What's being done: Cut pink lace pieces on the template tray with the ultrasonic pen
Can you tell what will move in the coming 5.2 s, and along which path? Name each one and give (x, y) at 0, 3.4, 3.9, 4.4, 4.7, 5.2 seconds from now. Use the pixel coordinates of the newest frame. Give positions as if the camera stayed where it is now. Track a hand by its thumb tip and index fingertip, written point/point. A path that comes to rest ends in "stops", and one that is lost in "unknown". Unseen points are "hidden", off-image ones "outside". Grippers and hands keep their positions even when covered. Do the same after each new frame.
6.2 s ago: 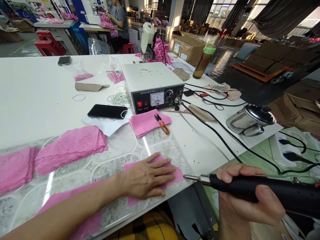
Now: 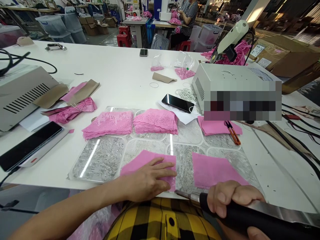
black ultrasonic cutting pen: (255, 217) hidden hidden (118, 184) (120, 183) (125, 176)
left hand: (169, 189)/(170, 192) (114, 179)/(123, 180) stops

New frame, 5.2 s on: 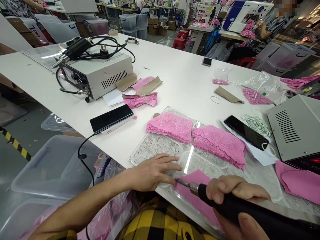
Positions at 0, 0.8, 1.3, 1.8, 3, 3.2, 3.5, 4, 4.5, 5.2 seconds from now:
black ultrasonic cutting pen: (253, 215) (319, 219) (314, 214) (302, 211) (288, 211) (307, 218) outside outside outside outside
left hand: (165, 178)/(175, 186) (190, 192)/(196, 186) (189, 191)/(194, 185) (176, 192)/(185, 187) (170, 191)/(180, 190) (168, 190)/(180, 191) (179, 188)/(191, 184) (187, 188)/(198, 180) (186, 188)/(197, 179) (184, 183)/(198, 179)
right hand: (245, 210)/(241, 200) (285, 198)/(283, 188) (270, 190)/(273, 186) (276, 195)/(274, 187) (259, 195)/(258, 189) (267, 195)/(266, 187) outside (317, 216)/(309, 204) (309, 208)/(309, 202) outside

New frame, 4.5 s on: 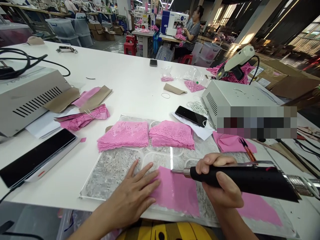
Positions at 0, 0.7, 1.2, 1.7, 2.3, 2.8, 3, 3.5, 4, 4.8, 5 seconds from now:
black ultrasonic cutting pen: (241, 180) (257, 183) (277, 189) (281, 190) (289, 200) (293, 203) (295, 213) (299, 216) outside outside outside
left hand: (152, 196)/(161, 181) (149, 193)/(160, 182) (149, 192)/(160, 181) (149, 193)/(160, 182) (148, 192)/(162, 182) (148, 191)/(162, 182) (148, 192)/(162, 182) (147, 192)/(163, 182) (193, 211)/(203, 204) (228, 232)/(228, 212) (226, 230)/(227, 212)
right hand: (219, 172)/(218, 166) (233, 177)/(230, 171) (259, 182)/(256, 174) (256, 181)/(254, 174) (273, 197)/(267, 185) (276, 199)/(267, 187) (285, 212)/(273, 197) (280, 212)/(271, 201) (312, 200)/(310, 190) (290, 184)/(291, 180) (298, 188)/(298, 182)

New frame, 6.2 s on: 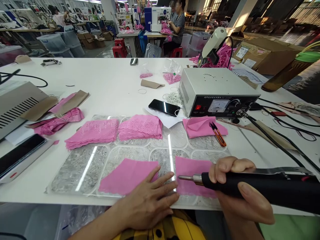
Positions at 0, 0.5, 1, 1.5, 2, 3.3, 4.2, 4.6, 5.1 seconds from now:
black ultrasonic cutting pen: (258, 187) (263, 189) (288, 184) (284, 178) (315, 187) outside outside outside hidden
left hand: (171, 209)/(179, 198) (173, 211)/(180, 198) (174, 183)/(182, 170) (174, 180)/(182, 168) (173, 178)/(181, 167) (172, 175)/(182, 166) stops
right hand: (243, 184)/(236, 172) (236, 184)/(233, 174) (254, 174)/(257, 167) (249, 171)/(250, 165) (278, 181)/(279, 173) (286, 180)/(290, 173) (306, 191)/(310, 185) outside outside

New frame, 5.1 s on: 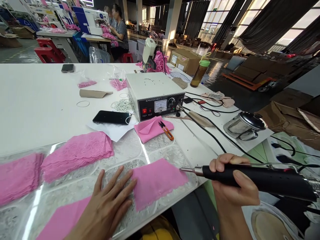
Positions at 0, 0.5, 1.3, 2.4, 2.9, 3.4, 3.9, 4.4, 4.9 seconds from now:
black ultrasonic cutting pen: (255, 178) (255, 177) (265, 180) (262, 182) (225, 189) (196, 194) hidden hidden hidden
pink lace piece: (157, 181) (157, 181) (157, 181) (157, 181) (148, 194) (87, 221) outside outside (58, 239)
pink lace piece: (67, 220) (67, 220) (67, 220) (67, 220) (67, 220) (67, 220) (67, 220) outside (62, 239)
left hand: (128, 198)/(138, 181) (129, 198)/(137, 181) (128, 198)/(137, 180) (172, 207)/(169, 203) (170, 173)/(169, 171) (50, 233)/(50, 239) outside outside outside
right hand: (235, 171)/(234, 166) (236, 173)/(235, 167) (241, 174)/(239, 169) (237, 164)/(243, 161) unknown

